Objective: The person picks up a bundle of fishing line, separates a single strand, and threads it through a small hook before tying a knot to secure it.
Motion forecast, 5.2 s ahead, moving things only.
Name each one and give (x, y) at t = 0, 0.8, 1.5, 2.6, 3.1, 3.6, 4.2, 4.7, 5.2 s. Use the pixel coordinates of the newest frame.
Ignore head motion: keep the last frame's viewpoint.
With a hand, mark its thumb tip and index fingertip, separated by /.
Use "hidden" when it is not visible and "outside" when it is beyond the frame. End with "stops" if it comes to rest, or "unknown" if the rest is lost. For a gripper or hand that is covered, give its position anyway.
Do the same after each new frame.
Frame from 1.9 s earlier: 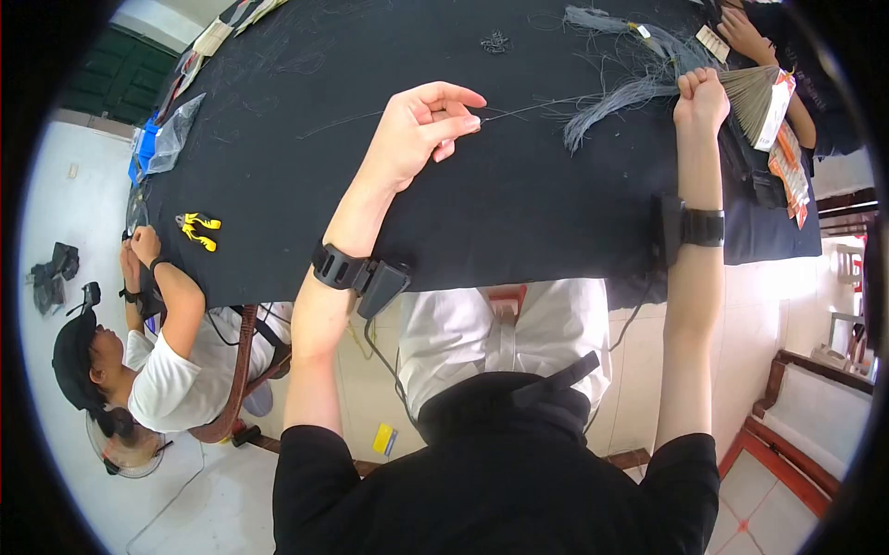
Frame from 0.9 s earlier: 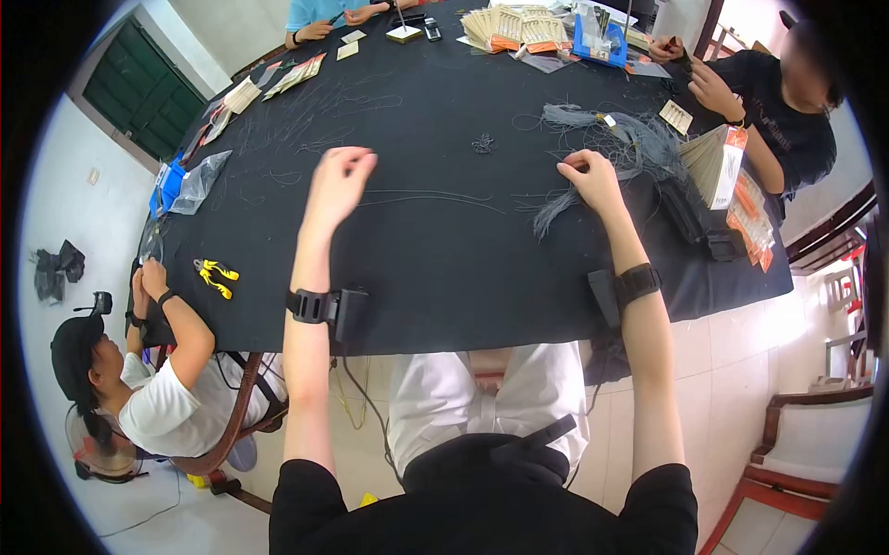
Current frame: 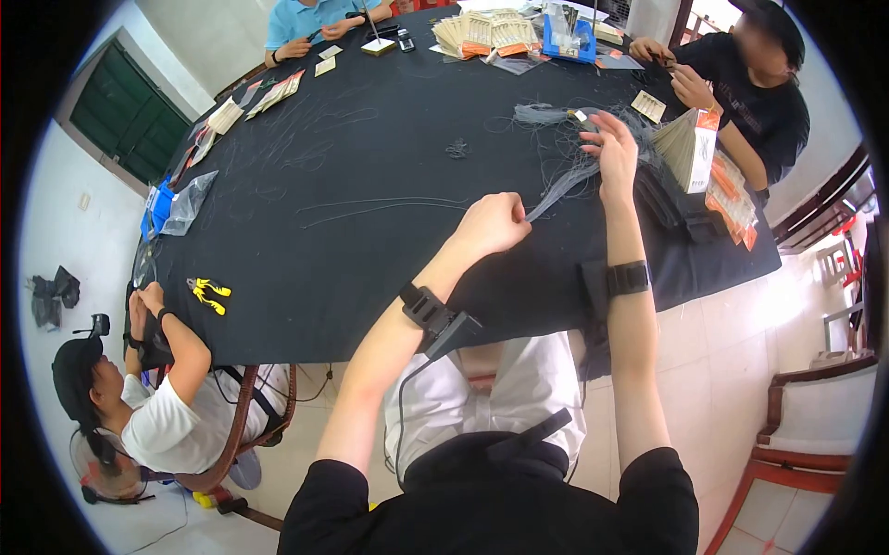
bundle of gray fishing line: (581, 172) (585, 218) (551, 238) (530, 137) (530, 204) (525, 209) (529, 197) (508, 142) (500, 195)
left hand: (522, 226)/(514, 222) (572, 258)/(573, 252) (516, 168)/(523, 176) (422, 118)/(451, 125) (509, 153)/(518, 178) (484, 139)/(504, 154) (486, 140)/(504, 146) (422, 110)/(437, 107) (463, 144)/(472, 140)
right hand: (603, 132)/(597, 113) (571, 184)/(596, 194) (546, 227)/(537, 227) (587, 150)/(587, 148) (510, 172)/(501, 149) (565, 147)/(554, 157) (557, 150)/(558, 121) (557, 178)/(547, 184) (573, 178)/(571, 121)

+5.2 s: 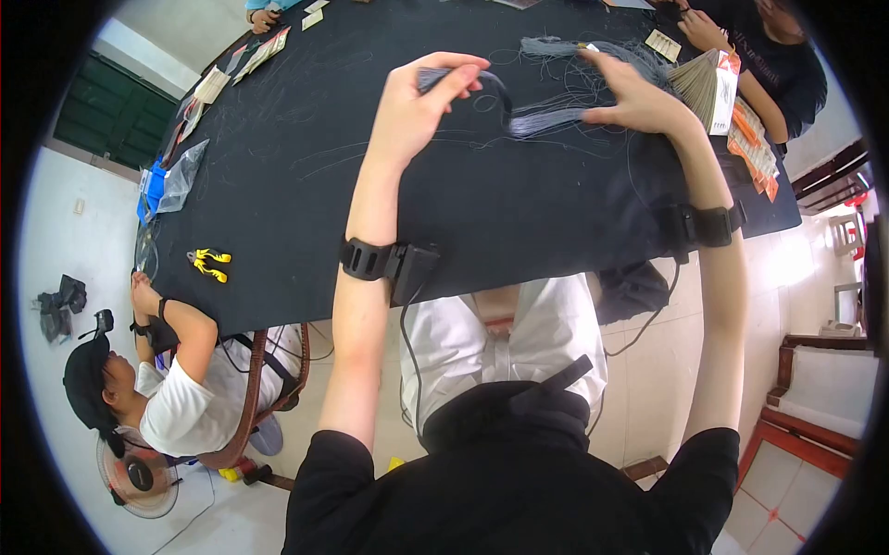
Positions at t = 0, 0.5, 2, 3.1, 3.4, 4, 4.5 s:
bundle of gray fishing line: (514, 125) (450, 63) (301, 173) (515, 148) (512, 139) (523, 158) (608, 58)
single strand of fishing line: (549, 143) (548, 173) hidden hidden hidden hidden hidden
left hand: (471, 67)/(481, 63) (328, 22)/outside (161, 147)/(173, 104) (510, 92)/(512, 91) (500, 82)/(496, 88) (510, 106)/(512, 104) (532, 31)/(532, 21)
right hand: (593, 109)/(587, 50) (536, 136)/(549, 125) outside (517, 140)/(527, 118) (538, 127)/(538, 111) (701, 103)/(681, 88) (667, 115)/(669, 121)

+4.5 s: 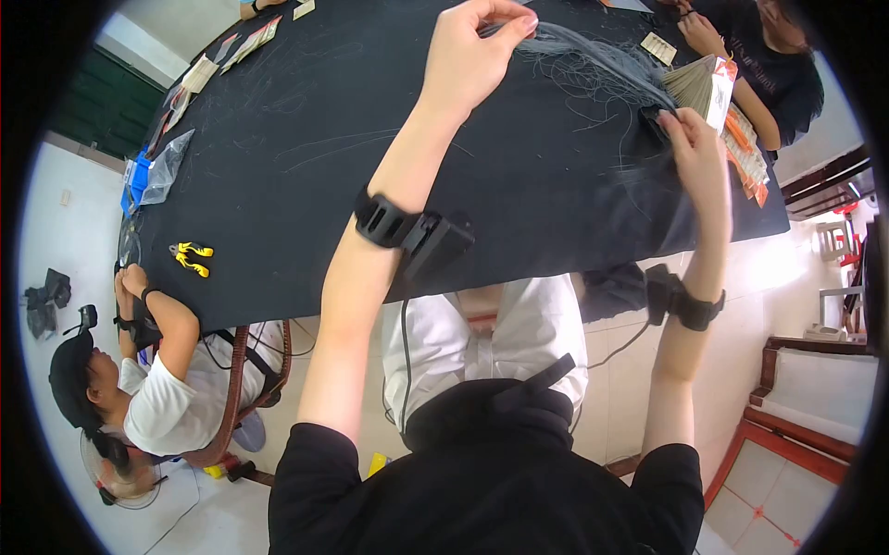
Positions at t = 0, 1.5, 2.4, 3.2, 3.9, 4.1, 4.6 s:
bundle of gray fishing line: (604, 58) (631, 121) stops
single strand of fishing line: hidden (382, 143) (296, 190) (303, 198) (298, 200) (299, 199) (304, 190)
small metal fishing hook: hidden hidden hidden (462, 78) (431, 106) (424, 128) (423, 135)
left hand: (530, 27)/(530, 17) (318, 159)/(323, 168) (390, 186)/(390, 164) (427, 147)/(430, 154) (405, 122)/(410, 126) (401, 122)/(407, 126) (410, 129)/(414, 129)
right hand: (661, 118)/(664, 124) (471, 145)/(468, 152) (421, 178)/(429, 178) (463, 77)/(472, 75) (433, 110)/(436, 108) (426, 129)/(428, 129) (427, 134)/(431, 136)

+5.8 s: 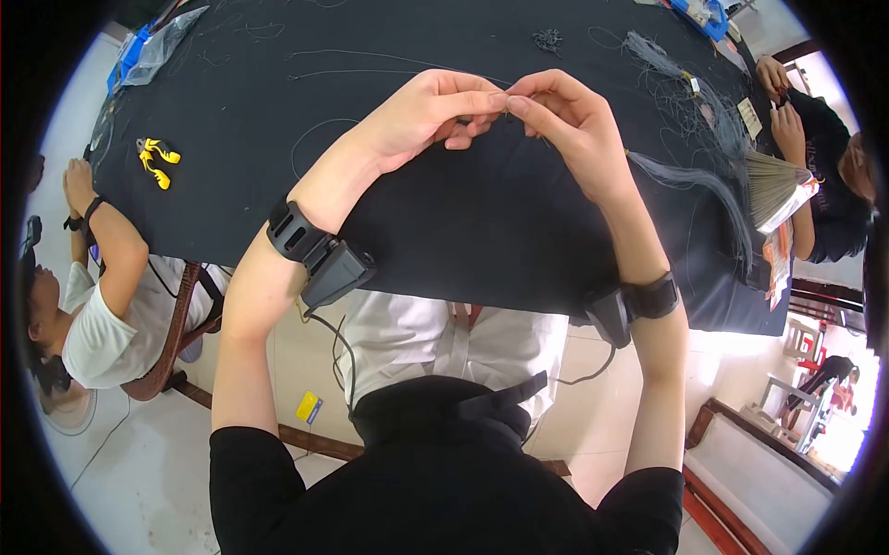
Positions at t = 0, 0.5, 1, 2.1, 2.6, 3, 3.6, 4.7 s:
single strand of fishing line: (317, 126) (321, 125) (326, 123) (330, 121) stops
left hand: (504, 98)/(505, 120) (498, 92)/(488, 117) (513, 104)/(515, 106) (504, 97)/(507, 101) (502, 102)/(510, 107) (505, 96)/(508, 106) (499, 96)/(502, 104) (503, 95)/(505, 99)

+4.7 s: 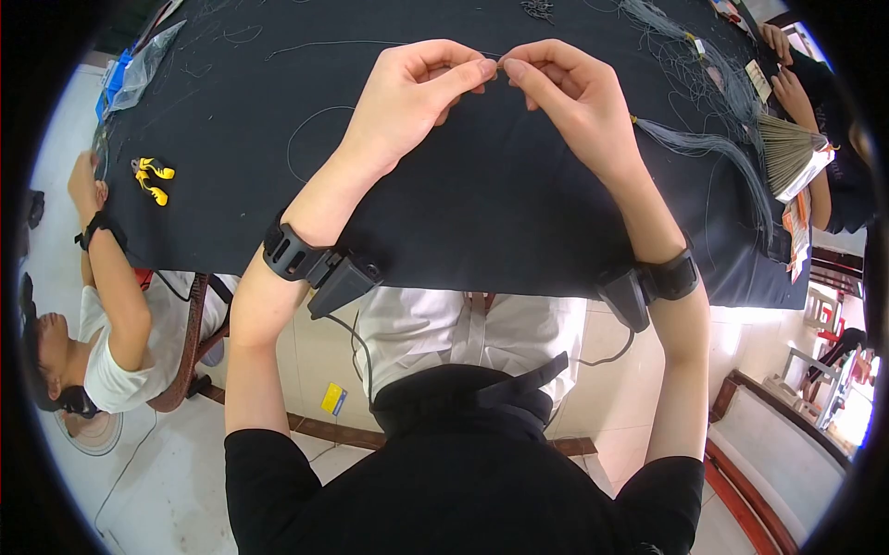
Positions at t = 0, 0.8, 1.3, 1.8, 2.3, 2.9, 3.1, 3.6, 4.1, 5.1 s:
single strand of fishing line: (311, 115) (310, 116) (566, 60) (498, 38) (517, 68) (522, 115) (530, 128) (530, 135) (529, 134) (498, 95)
small metal fishing hook: (499, 65) (497, 67) (560, 60) (453, 3) (455, 45) (489, 44) (510, 65) (519, 73) (520, 77) (504, 65)
left hand: (489, 68)/(493, 72) (484, 67)/(493, 71) (547, 61)/(539, 60) (448, 2)/(450, 7) (451, 40)/(452, 48) (471, 49)/(472, 46) (492, 68)/(497, 59) (497, 75)/(507, 64) (497, 78)/(509, 69) (485, 71)/(490, 64)
right hand: (513, 71)/(506, 63) (511, 78)/(504, 65) (455, 194)/(422, 192) (639, 23)/(628, 33) (630, 35)/(627, 16) (603, 38)/(600, 9) (566, 58)/(556, 29) (563, 73)/(547, 41) (559, 76)/(546, 44) (521, 90)/(526, 101)

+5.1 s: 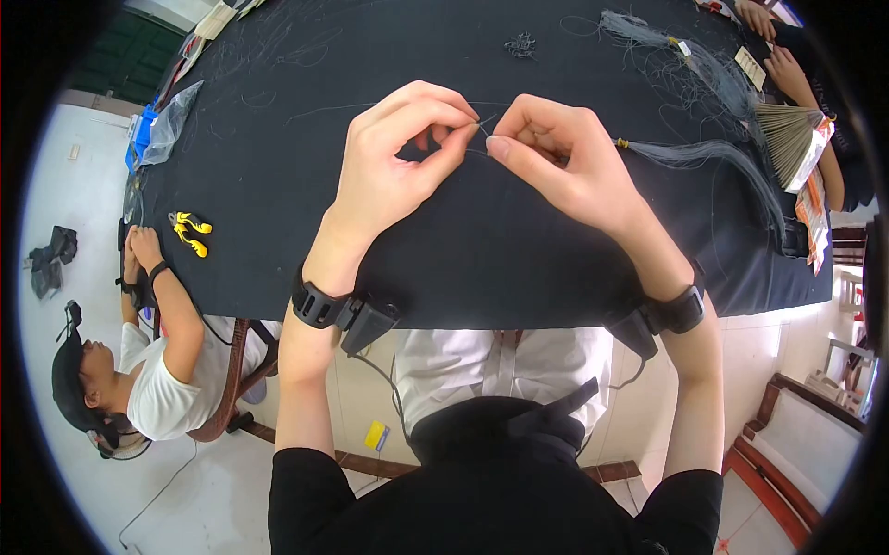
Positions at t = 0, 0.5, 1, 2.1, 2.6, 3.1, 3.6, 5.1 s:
single strand of fishing line: (479, 153) (515, 176) (497, 190) (512, 212) (506, 208) (517, 197) (518, 206) (521, 205)
small metal fishing hook: (481, 123) (500, 151) (473, 110) (507, 144) (480, 118) (506, 145) (509, 144) (514, 152)
left hand: (466, 132)/(468, 125) (481, 156)/(487, 151) (462, 121)/(463, 113) (491, 149)/(495, 143) (467, 122)/(470, 119) (492, 147)/(495, 143) (492, 147)/(498, 144) (496, 156)/(502, 150)
right hand: (497, 147)/(507, 153) (502, 123)/(502, 129) (489, 133)/(488, 141) (515, 120)/(502, 142) (494, 138)/(489, 152) (513, 121)/(500, 137) (519, 119)/(504, 138) (521, 120)/(512, 140)

